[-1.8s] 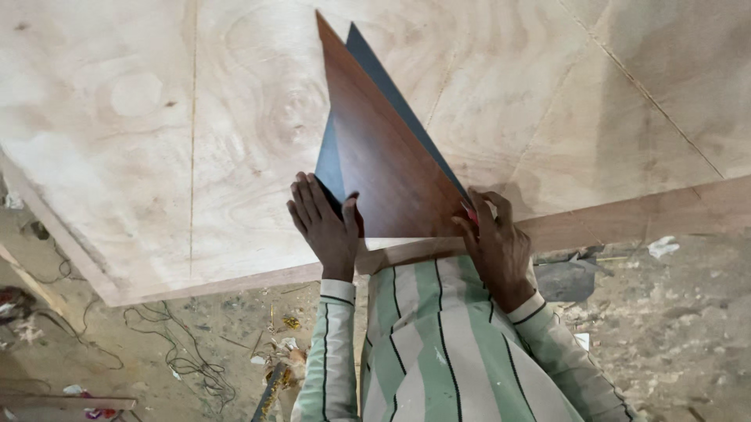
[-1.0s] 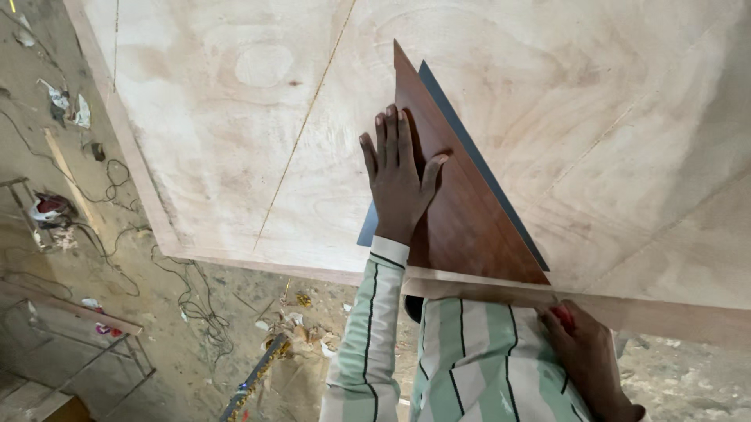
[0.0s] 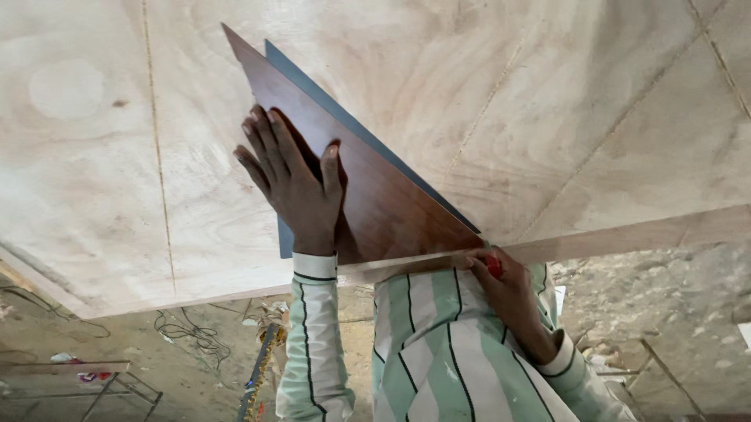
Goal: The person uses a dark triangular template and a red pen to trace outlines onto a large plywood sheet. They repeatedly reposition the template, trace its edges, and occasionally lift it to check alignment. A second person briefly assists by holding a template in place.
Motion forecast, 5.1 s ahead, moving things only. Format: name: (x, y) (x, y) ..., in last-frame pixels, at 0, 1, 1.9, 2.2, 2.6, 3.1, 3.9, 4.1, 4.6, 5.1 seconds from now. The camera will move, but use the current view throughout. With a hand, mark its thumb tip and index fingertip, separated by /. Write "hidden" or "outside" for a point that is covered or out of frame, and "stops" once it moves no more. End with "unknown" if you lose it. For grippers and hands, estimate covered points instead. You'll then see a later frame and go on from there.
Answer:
red pen-like cutter: (493, 265) (479, 270) (479, 269) (480, 265) stops
left hand: (333, 142)/(269, 114) (307, 145)/(251, 115) (307, 145)/(253, 115) (309, 145)/(255, 115) stops

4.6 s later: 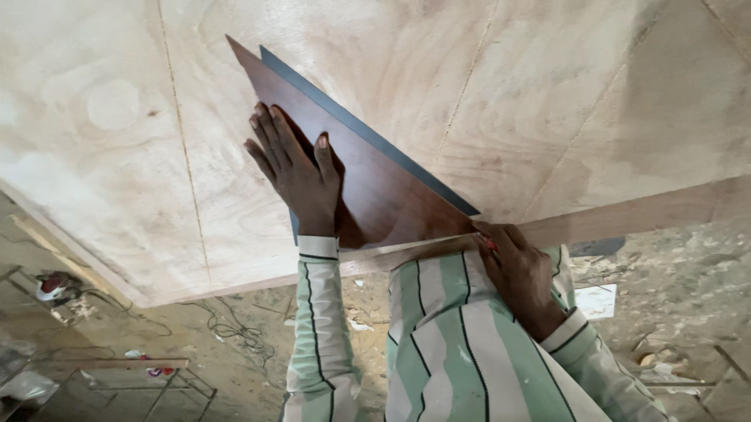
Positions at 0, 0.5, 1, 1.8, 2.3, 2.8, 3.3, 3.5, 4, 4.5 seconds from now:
red pen-like cutter: (488, 244) (490, 244) (488, 244) (488, 245) (477, 235) (455, 246) stops
left hand: (320, 134)/(271, 108) (315, 136)/(266, 112) (312, 136)/(263, 113) (312, 137)/(263, 114) (320, 130)/(270, 106) (324, 121)/(275, 97) (321, 119)/(274, 92) stops
right hand: (480, 241)/(480, 225) (480, 241)/(482, 228) (479, 243)/(483, 231) (480, 245)/(483, 232) (476, 233)/(480, 225) (470, 242)/(450, 217) stops

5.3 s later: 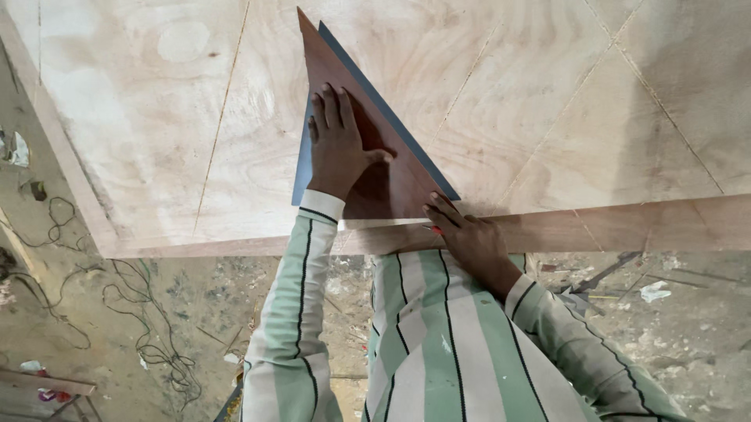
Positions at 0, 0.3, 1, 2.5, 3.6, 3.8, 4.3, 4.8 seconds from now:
brown wood-grain triangular template: (361, 150) (367, 147) (377, 145) (377, 148) (373, 154) (372, 151) (376, 143) (378, 143)
red pen-like cutter: (437, 231) (439, 227) (347, 39) (370, 62) (477, 218) (478, 215) (349, 40) (349, 38)
left hand: (390, 151)/(335, 88) (404, 163)/(346, 84) (411, 155)/(357, 81) (417, 157)/(361, 85) (415, 160)/(352, 89) (416, 158)/(351, 86) (415, 154)/(359, 79) (418, 150)/(364, 80)
right hand: (437, 228)/(430, 209) (440, 226)/(431, 205) (350, 53)/(365, 46) (369, 87)/(389, 75) (479, 235)/(491, 235) (482, 229)/(493, 227) (351, 55)/(368, 49) (347, 57)/(356, 35)

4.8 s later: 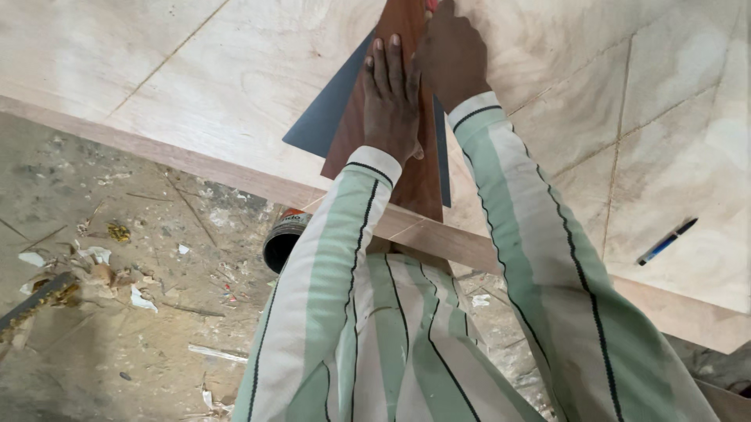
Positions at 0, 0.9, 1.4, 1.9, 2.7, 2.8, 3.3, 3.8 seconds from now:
red pen-like cutter: (432, 5) (443, 221) (447, 171) (462, 171) (462, 185) (460, 187) (457, 190) (454, 191)
left hand: (421, 146)/(413, 52) (411, 145)/(398, 46) (418, 144)/(406, 34) (420, 148)/(409, 41) (418, 148)/(403, 39) (418, 148)/(403, 38) (420, 150)/(406, 36) (428, 151)/(431, 99)
right hand: (419, 22)/(438, 6) (442, 234)/(453, 234) (441, 174)/(455, 161) (452, 173)/(460, 175) (472, 190)/(476, 185) (464, 193)/(470, 193) (456, 192)/(456, 189) (458, 195)/(462, 190)

